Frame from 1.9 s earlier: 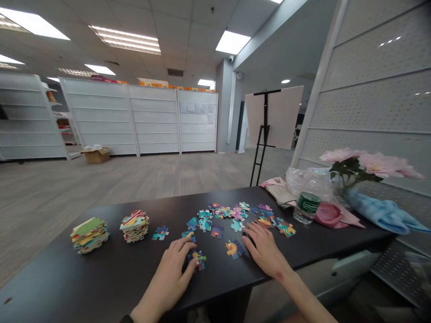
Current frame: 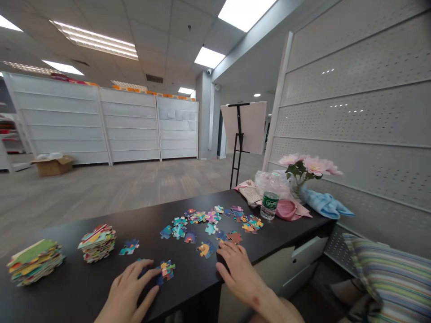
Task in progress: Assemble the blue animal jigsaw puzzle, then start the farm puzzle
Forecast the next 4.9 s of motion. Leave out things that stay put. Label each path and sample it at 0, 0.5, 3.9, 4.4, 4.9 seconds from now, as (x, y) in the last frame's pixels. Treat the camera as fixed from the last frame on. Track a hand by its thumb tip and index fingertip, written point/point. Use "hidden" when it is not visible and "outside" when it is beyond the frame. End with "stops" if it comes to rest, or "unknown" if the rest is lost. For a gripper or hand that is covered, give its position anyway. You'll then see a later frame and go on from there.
blue puzzle piece with yellow stripe: (136, 264) (131, 272) stops
navy puzzle piece with orange and pink pattern: (166, 271) (169, 251) stops
dark blue puzzle piece with yellow tip: (221, 237) (217, 251) (184, 267) stops
left hand: (154, 285)/(159, 269) (167, 268)/(172, 250) unknown
right hand: (220, 264)/(215, 252) (227, 256)/(221, 262) (257, 229)/(249, 226) (257, 229)/(250, 229) (257, 229)/(250, 229)

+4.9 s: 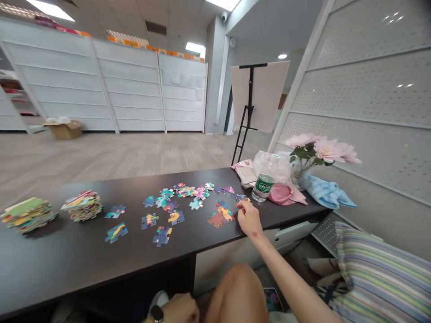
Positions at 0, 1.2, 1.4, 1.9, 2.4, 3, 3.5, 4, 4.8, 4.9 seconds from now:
brown puzzle piece: (215, 220) (212, 211) (214, 212) (216, 211) (214, 212) (213, 213) (216, 213) (179, 226) stops
orange animal puzzle section: (225, 213) (226, 211) (226, 212) (225, 214) (225, 214) (225, 214) (225, 214) (223, 213) (195, 228) (195, 228)
left hand: outside (211, 213)/(217, 204) (211, 212)/(216, 211) (211, 212)/(218, 212) (213, 205)/(216, 203) (210, 209)/(211, 208) (212, 210)/(216, 211) (183, 198)/(189, 194) (135, 254)/(138, 246) (138, 251)/(140, 241)
right hand: (243, 211)/(236, 210) (231, 202)/(226, 198) (231, 204)/(224, 200) (230, 208)/(221, 210) (230, 208)/(220, 209) (230, 207)/(221, 209) (232, 207)/(223, 206) (223, 216)/(215, 210) (196, 230)/(192, 222) (199, 227)/(193, 218)

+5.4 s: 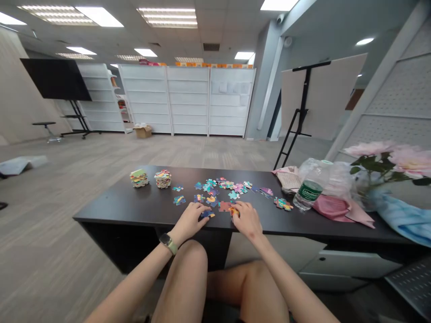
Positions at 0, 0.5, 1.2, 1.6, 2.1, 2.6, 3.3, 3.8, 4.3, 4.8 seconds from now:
dark blue puzzle piece with yellow tip: (207, 214) (227, 194) (231, 198) (232, 200) (224, 200) (224, 200) (223, 199) (223, 199) (223, 199) (222, 193)
orange animal puzzle section: (234, 211) (234, 212) (234, 211) (235, 212) (223, 212) stops
left hand: (208, 217)/(212, 210) (228, 190)/(231, 190) (235, 198)/(239, 198) (236, 201)/(239, 200) (218, 200)/(226, 203) (221, 202)/(225, 199) (220, 201)/(225, 202) (220, 201)/(224, 202) (221, 200)/(223, 202) (219, 190)/(223, 194)
right hand: (236, 212)/(231, 207) (238, 213)/(231, 203) (238, 214)/(231, 204) (237, 214)/(231, 206) (228, 216)/(219, 208) (225, 213)/(221, 206) stops

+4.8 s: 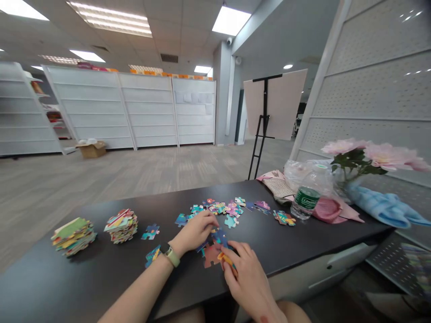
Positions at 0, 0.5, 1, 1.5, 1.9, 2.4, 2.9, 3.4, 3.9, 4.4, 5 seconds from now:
navy puzzle piece with yellow curved shape: hidden (198, 235) (191, 234) (179, 223) hidden hidden hidden (175, 225) stops
teal puzzle piece with orange stripes: (284, 218) (284, 218) (284, 218) (284, 218) (284, 218) (284, 218) (274, 222) (236, 230) (246, 230) stops
brown puzzle piece with turquoise edge: hidden hidden hidden hidden hidden hidden hidden (221, 233) (218, 238) (217, 233) (199, 251)
left hand: (213, 224)/(219, 229) (193, 232)/(204, 228) (188, 249)/(191, 232) (174, 227)/(182, 217) (198, 227)/(204, 215) (184, 218)/(185, 212) (187, 217)/(190, 209) (220, 230)/(226, 220) (212, 244)/(219, 230) (215, 230)/(217, 221) (205, 249)/(208, 238)
right hand: (229, 263)/(220, 250) (229, 252)/(224, 248) (238, 233)/(234, 233) (240, 233)/(234, 234) (242, 234)/(235, 234) (252, 229)/(244, 225) (273, 227)/(270, 218) (237, 237)/(230, 224) (248, 232)/(241, 220) (246, 232)/(238, 224) (245, 230)/(237, 225)

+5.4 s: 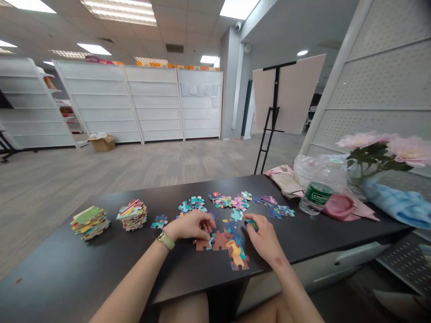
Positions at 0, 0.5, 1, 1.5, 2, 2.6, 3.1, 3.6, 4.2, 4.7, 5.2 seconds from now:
left hand: (211, 241)/(215, 232) (209, 240)/(216, 234) (212, 238)/(211, 235) (202, 251)/(204, 233) (211, 243)/(217, 236) (211, 241)/(214, 234) (210, 239)/(214, 234) (210, 256)/(205, 232) (200, 246)/(216, 233) (201, 258)/(215, 236) (201, 252)/(209, 235)

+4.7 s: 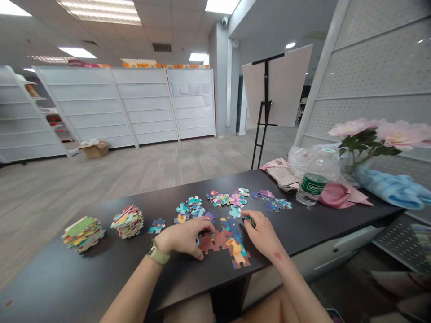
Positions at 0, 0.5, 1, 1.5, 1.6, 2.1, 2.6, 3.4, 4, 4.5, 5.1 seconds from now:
brown puzzle piece with turquoise edge: (205, 242) (205, 242) (205, 243) (212, 248) (218, 252) (223, 257) (223, 258) (225, 261) stops
left hand: (201, 259)/(214, 235) (200, 254)/(207, 235) (202, 257)/(207, 238) (211, 256)/(212, 246) (217, 256)/(215, 249) (220, 261)/(207, 255) (223, 267)/(223, 250) (221, 264)/(234, 259) (211, 261)/(229, 260) (223, 240)/(228, 210) (222, 242)/(224, 210)

